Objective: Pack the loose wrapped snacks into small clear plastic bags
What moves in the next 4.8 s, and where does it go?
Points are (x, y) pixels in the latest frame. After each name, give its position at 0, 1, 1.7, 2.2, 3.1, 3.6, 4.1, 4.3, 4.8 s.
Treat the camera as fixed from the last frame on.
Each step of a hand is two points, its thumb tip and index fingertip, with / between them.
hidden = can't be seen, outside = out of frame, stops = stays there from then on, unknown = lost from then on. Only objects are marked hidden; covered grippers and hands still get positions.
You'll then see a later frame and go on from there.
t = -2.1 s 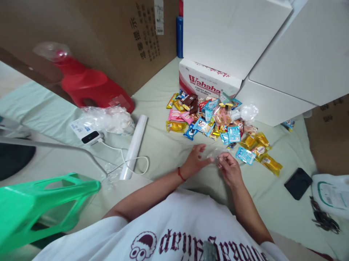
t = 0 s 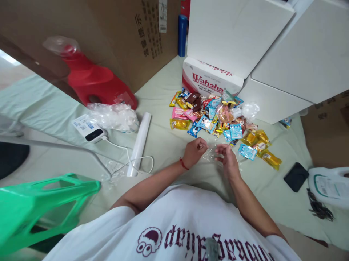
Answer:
clear plastic bag: (212, 152) (232, 180) (230, 165) (227, 159) (232, 164) (240, 174) (229, 169) (231, 171) (213, 177)
left hand: (209, 147)/(205, 148) (224, 173)/(220, 159) (201, 147)/(201, 152) (196, 145)/(196, 151) (197, 144)/(197, 150) (206, 151)/(209, 154) (201, 154)/(207, 152) (204, 147)/(207, 150) (204, 157)/(207, 150)
right hand: (222, 148)/(216, 147) (224, 172)/(222, 171) (239, 169)/(244, 163) (239, 151)/(239, 147) (226, 174)/(221, 172) (206, 172)/(205, 165) (213, 172)/(212, 173) (206, 173)/(203, 175) (205, 143)/(201, 138)

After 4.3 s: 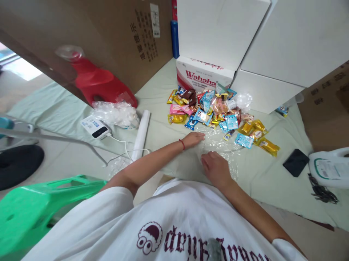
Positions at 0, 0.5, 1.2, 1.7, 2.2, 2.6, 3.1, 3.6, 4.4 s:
clear plastic bag: (220, 149) (204, 155) (212, 145) (220, 137) stops
light blue snack packet with barcode: (203, 117) (203, 117) (217, 137) (205, 145) (208, 150) stops
light blue and white snack packet: (244, 141) (244, 141) (244, 141) (244, 141) (244, 141) (246, 138) (210, 145) (206, 147) (204, 149)
left hand: (202, 138)/(205, 141) (201, 147)/(204, 140) (202, 143)/(206, 136) (198, 141)/(204, 134) (192, 139)/(200, 133) (190, 138)/(194, 133) (183, 143)/(186, 139) (190, 146)/(187, 149) (188, 143)/(185, 146)
right hand: (203, 160)/(201, 162) (200, 132)/(197, 129) (219, 128)/(216, 133) (206, 153)/(206, 142) (235, 145)/(231, 135) (251, 143)/(249, 141) (218, 153)/(211, 150) (206, 152)/(206, 138) (205, 161)/(204, 146)

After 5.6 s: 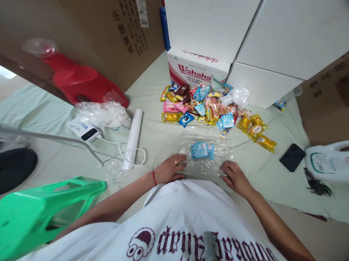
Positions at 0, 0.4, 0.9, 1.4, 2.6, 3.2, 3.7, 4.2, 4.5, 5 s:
clear plastic bag: (205, 156) (204, 153) (208, 144) (209, 143) (207, 148) (208, 148) (213, 143) (218, 143) (214, 144) (202, 141)
light blue snack packet with barcode: (206, 151) (206, 151) (206, 151) (206, 151) (202, 151) (203, 151) (208, 144) (212, 144) (211, 145) (202, 143)
light blue and white snack packet: (199, 150) (199, 150) (199, 150) (199, 150) (200, 151) (201, 150) (207, 144) (211, 143) (208, 144) (199, 143)
left hand: (185, 176)/(187, 169) (183, 154)/(185, 155) (194, 141)/(193, 145) (204, 144)/(202, 147) (192, 144)/(188, 140) (192, 154)/(190, 150) (200, 143)/(200, 146) (206, 148)/(202, 148) (205, 148)/(202, 147) (196, 144)/(198, 141)
right hand: (223, 174)/(219, 168) (225, 164)/(223, 165) (222, 139)/(222, 141) (209, 134)/(210, 135) (211, 155)/(205, 158) (208, 159)/(205, 160) (206, 151)/(206, 154) (227, 145)/(226, 141) (228, 145)/(229, 147) (205, 144)/(202, 146)

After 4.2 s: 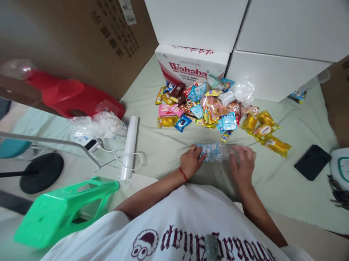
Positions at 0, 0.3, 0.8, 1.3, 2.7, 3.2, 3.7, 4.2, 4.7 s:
clear plastic bag: (215, 152) (213, 153) (200, 150) (204, 148) hidden (316, 94) stops
light blue snack packet with barcode: (210, 152) (209, 152) (199, 151) (205, 147) hidden (316, 94) stops
light blue and white snack packet: (208, 152) (206, 152) (195, 151) (202, 148) hidden (316, 94) stops
clear plastic bag: (244, 91) (244, 91) (244, 91) (244, 91) (244, 91) (243, 91) (206, 142) (228, 133) (237, 140)
crumpled clear plastic bag: hidden hidden hidden hidden (242, 94) (242, 92) (207, 143) (194, 144) (227, 97)
left hand: (204, 155)/(201, 154) (204, 155)/(201, 153) (193, 150)/(196, 147) (206, 161)/(207, 161) (168, 161)/(170, 160) (166, 163)/(170, 164) (193, 144)/(201, 147) (193, 140)/(192, 142) (237, 104)/(231, 104)
right hand: (227, 153)/(227, 147) (230, 151)/(231, 153) (203, 151)/(201, 152) (211, 158)/(206, 157) unknown

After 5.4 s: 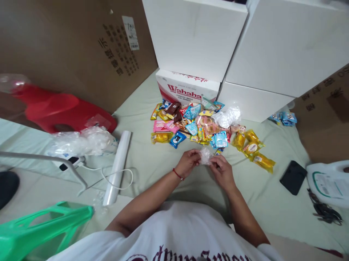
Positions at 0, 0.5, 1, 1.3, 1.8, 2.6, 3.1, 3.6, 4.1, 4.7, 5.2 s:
clear plastic bag: (205, 155) (210, 158) (208, 155) (201, 157) (198, 166) (205, 173) (208, 174) (201, 162) (194, 167) (204, 161) (206, 170)
left hand: (205, 155)/(202, 156) (201, 154)/(197, 159) (201, 159)/(201, 163) (188, 152)/(186, 155) (193, 156)/(191, 152) (188, 146)/(189, 150) (191, 158)/(188, 159) (183, 152)/(180, 153) (172, 149)/(166, 145) (171, 182)/(176, 187) (191, 177)/(195, 177)
right hand: (209, 164)/(208, 162) (226, 157)/(228, 161) (210, 156)/(212, 159) (216, 163)/(217, 166) (205, 158)/(200, 157) (233, 189)/(231, 181) (221, 162)/(223, 166) (218, 158)/(220, 161) (216, 159)/(216, 160) (225, 160)/(225, 161) (222, 152)/(220, 151)

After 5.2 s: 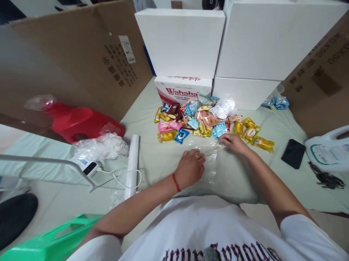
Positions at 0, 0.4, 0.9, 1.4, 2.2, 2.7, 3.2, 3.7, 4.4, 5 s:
clear plastic bag: (212, 156) (209, 163) (210, 166) (210, 166) (210, 166) (210, 166) (210, 166) (210, 166) (206, 167) (204, 152)
pair of light blue snack packets: (220, 130) (220, 130) (218, 131) (235, 127) (235, 145) (231, 149) (205, 163) stops
blue biscuit packet: (193, 124) (193, 124) (193, 124) (193, 124) (193, 124) (193, 124) (191, 123) (203, 155) (204, 158) (204, 158)
left hand: (199, 163)/(203, 163) (196, 163)/(197, 151) (193, 164)/(192, 152) (192, 163)/(192, 152) (193, 163)/(192, 152) (193, 163)/(192, 152) (193, 163)/(192, 152) (193, 163)/(192, 152) (180, 194)/(187, 186) (183, 146)/(183, 145)
right hand: (223, 139)/(221, 140) (221, 182)/(215, 171) (220, 130)/(225, 129) (239, 127)/(239, 126) (237, 145)/(239, 144) (230, 147)/(232, 148) (192, 135)/(194, 127) (209, 152)/(210, 155) (226, 189)/(221, 189) (221, 143)/(220, 141)

